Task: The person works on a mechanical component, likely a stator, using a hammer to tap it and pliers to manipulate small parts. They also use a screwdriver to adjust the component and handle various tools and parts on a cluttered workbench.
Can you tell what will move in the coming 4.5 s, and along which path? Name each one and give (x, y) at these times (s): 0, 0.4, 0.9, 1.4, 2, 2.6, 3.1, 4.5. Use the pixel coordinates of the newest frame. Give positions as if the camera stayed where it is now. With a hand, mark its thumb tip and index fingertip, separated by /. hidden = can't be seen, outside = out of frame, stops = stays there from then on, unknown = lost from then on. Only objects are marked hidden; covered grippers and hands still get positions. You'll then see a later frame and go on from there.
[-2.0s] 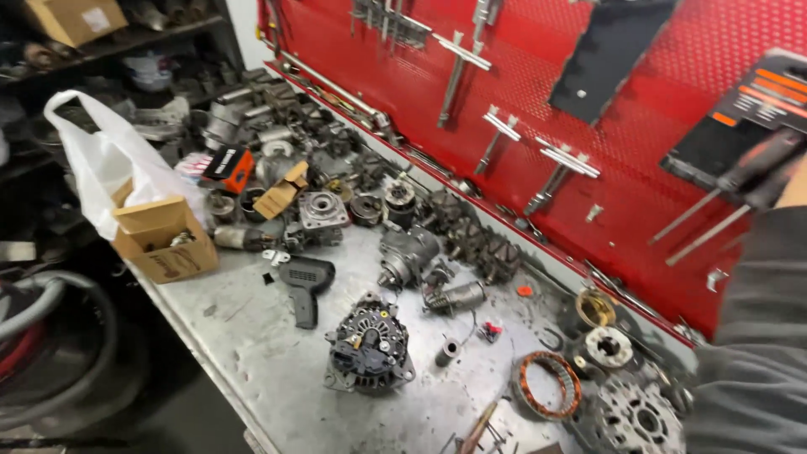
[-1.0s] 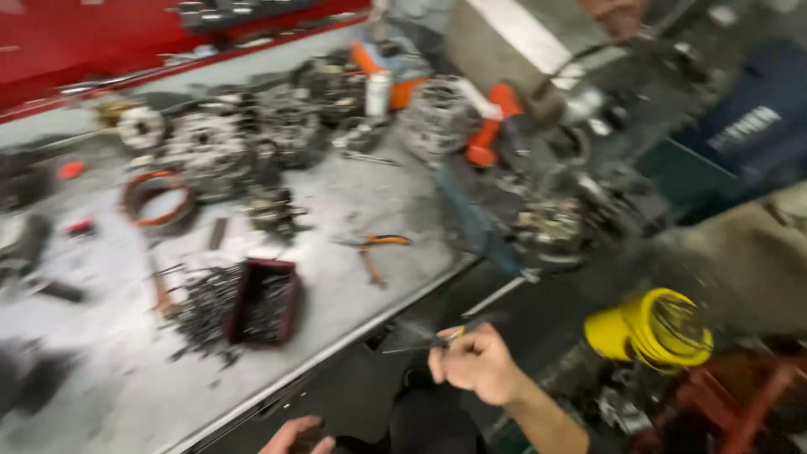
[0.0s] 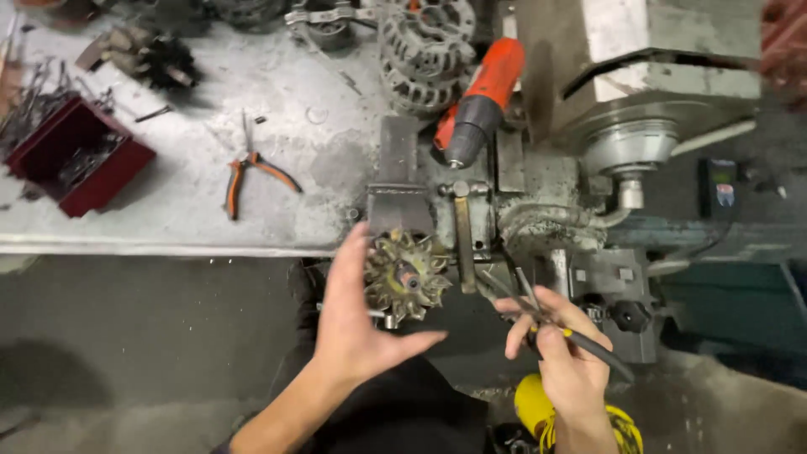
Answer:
black and yellow needle-nose pliers: (542, 319) (549, 298) (492, 282) (552, 232) (487, 249) (474, 282) (497, 318) (519, 330)
alternator rotor with finned fan: (405, 274) (419, 280) (424, 270) (422, 274) (422, 265) (415, 262) (416, 270) (408, 273)
steel vise handle: (376, 317) (376, 317) (386, 317) (378, 334) (389, 327) (398, 321) stops
left hand: (435, 330)/(362, 241) (438, 308)/(388, 236) (387, 327)/(365, 294) (386, 357)/(400, 329) (458, 329)/(377, 224) (410, 309)/(394, 196) (386, 316)/(435, 218) (375, 314)/(437, 232)
right hand: (544, 330)/(534, 294) (556, 301)/(539, 278) (466, 282)/(462, 253) (525, 256)/(511, 218) (474, 265)/(463, 230) (424, 310)/(462, 241) (476, 307)/(487, 272) (612, 401)/(505, 288)

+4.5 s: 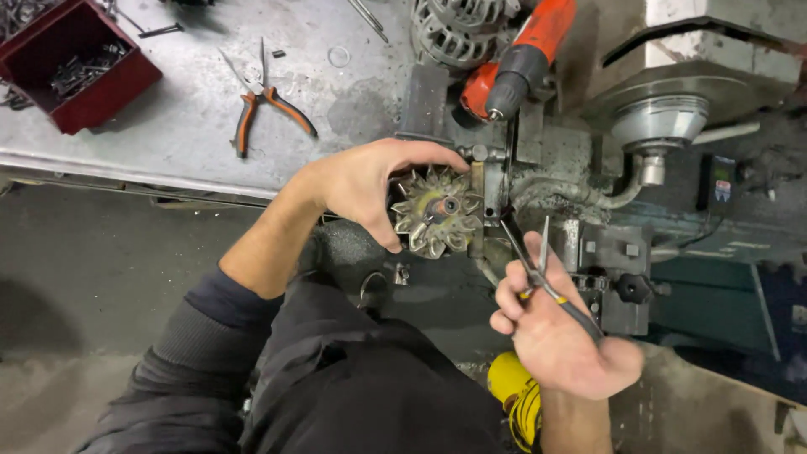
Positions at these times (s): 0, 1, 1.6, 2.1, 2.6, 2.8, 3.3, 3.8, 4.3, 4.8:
black and yellow needle-nose pliers: (538, 280) (451, 269) (427, 250) (427, 243) (420, 239) (423, 239) (421, 245) (424, 243) (426, 246) (435, 246)
alternator rotor with finned fan: (438, 211) (425, 193) (420, 184) (423, 181) (424, 183) (423, 184) (423, 188) (428, 189) (427, 194) (435, 193)
left hand: (393, 253)/(466, 175) (394, 240)/(458, 152) (393, 235)/(454, 144) (392, 233)/(455, 143) (391, 234)/(454, 144) (390, 235)/(453, 148) (389, 237)/(451, 155) (390, 236)/(452, 155) (388, 239)/(454, 163) (392, 238)/(459, 162)
right hand: (631, 348)/(525, 240) (435, 320)/(447, 245) (394, 301)/(434, 232) (387, 300)/(428, 234) (372, 278)/(425, 231) (378, 278)/(432, 234) (380, 296)/(425, 238) (363, 289)/(423, 228) (363, 293)/(439, 258) (389, 306)/(437, 234)

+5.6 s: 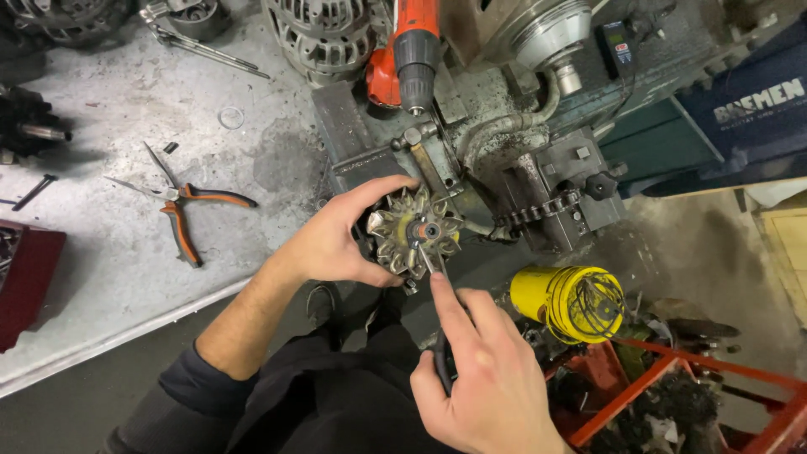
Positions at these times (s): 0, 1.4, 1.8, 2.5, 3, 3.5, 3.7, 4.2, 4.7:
black and yellow needle-nose pliers: (439, 277) (427, 306) (451, 246) (464, 262) (485, 316) (557, 336) (563, 326) (485, 290) (464, 289)
right hand: (427, 359)/(439, 276) (414, 328)/(445, 279) (446, 257)/(487, 277) (481, 265)/(471, 254) (501, 318)/(489, 297) (515, 323)/(523, 302) (531, 304)/(576, 260) (480, 303)/(474, 272) (469, 301)/(466, 262)

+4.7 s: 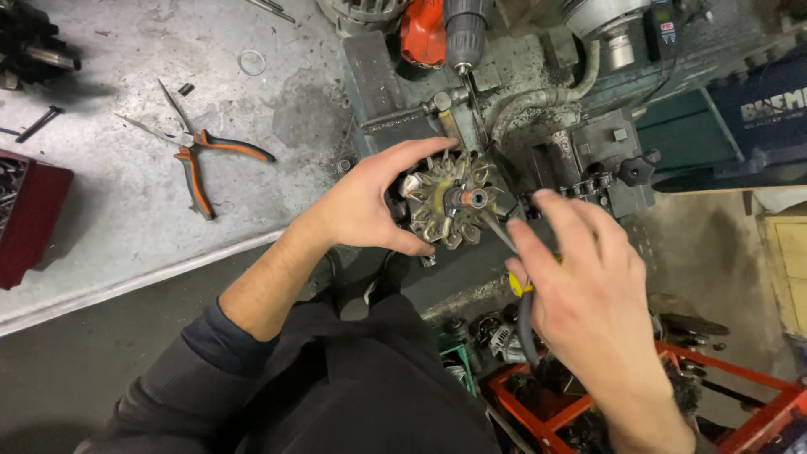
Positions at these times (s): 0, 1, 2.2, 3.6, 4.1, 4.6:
black and yellow needle-nose pliers: (514, 250) (497, 243) (488, 246) (481, 197) (518, 245) (495, 267)
right hand: (517, 262)/(521, 221) (487, 246)/(471, 255) (474, 255)/(493, 245) (494, 226)/(533, 262) (510, 257)/(515, 270) (507, 246)/(463, 261)

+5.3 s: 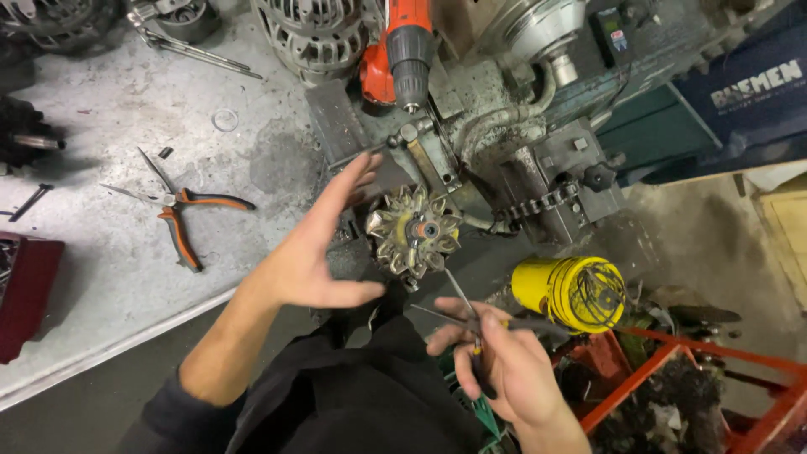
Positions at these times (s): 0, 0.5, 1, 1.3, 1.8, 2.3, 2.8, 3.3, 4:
black and yellow needle-nose pliers: (477, 327) (482, 297) (499, 237) (504, 219) (504, 209) (502, 210) (504, 207) (498, 207) (489, 203)
left hand: (380, 294)/(368, 161) (426, 274)/(412, 277) (429, 247)/(403, 263) (428, 237)/(410, 253) (416, 235)/(397, 247) (421, 237)/(404, 242) (414, 236)/(403, 252) (424, 239)/(410, 237) (418, 225)/(407, 245)
right hand: (486, 311)/(438, 313) (496, 288)/(461, 283) (509, 234)/(478, 236) (511, 218)/(481, 224) (510, 208)/(481, 215) (509, 207)/(482, 214) (509, 204)/(483, 210) (506, 204)/(480, 210) (499, 205)/(472, 213)

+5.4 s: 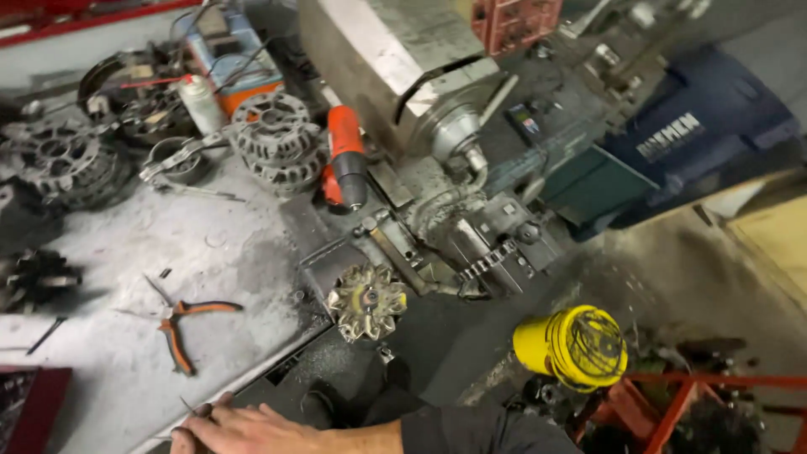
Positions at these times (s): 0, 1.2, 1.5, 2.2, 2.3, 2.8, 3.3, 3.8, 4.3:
black and yellow needle-nose pliers: (199, 412) (260, 304) (230, 328) stops
alternator rotor with finned fan: (367, 301) (367, 301) (367, 301) (327, 320) (331, 316) (329, 319) (332, 316) stops
ball-peen hammer with wooden handle: (392, 255) (379, 240) (398, 243) (402, 263) (379, 276) (371, 274) (397, 260) (407, 250) (419, 234)
left hand: (175, 428)/(208, 399) (270, 293)/(249, 299) (344, 334)/(291, 296) (373, 331)/(280, 304) (375, 331)/(279, 303) (372, 331)/(280, 303) (368, 329)/(283, 301) (369, 329)/(285, 299) (366, 339)/(290, 312)
right hand: outside/(199, 418) (403, 275)/(398, 244) (421, 272)/(417, 244) (456, 275)/(406, 246) (451, 280)/(389, 250) (450, 276)/(388, 251) (455, 272)/(403, 257) (457, 268)/(406, 259) (478, 240)/(433, 220)

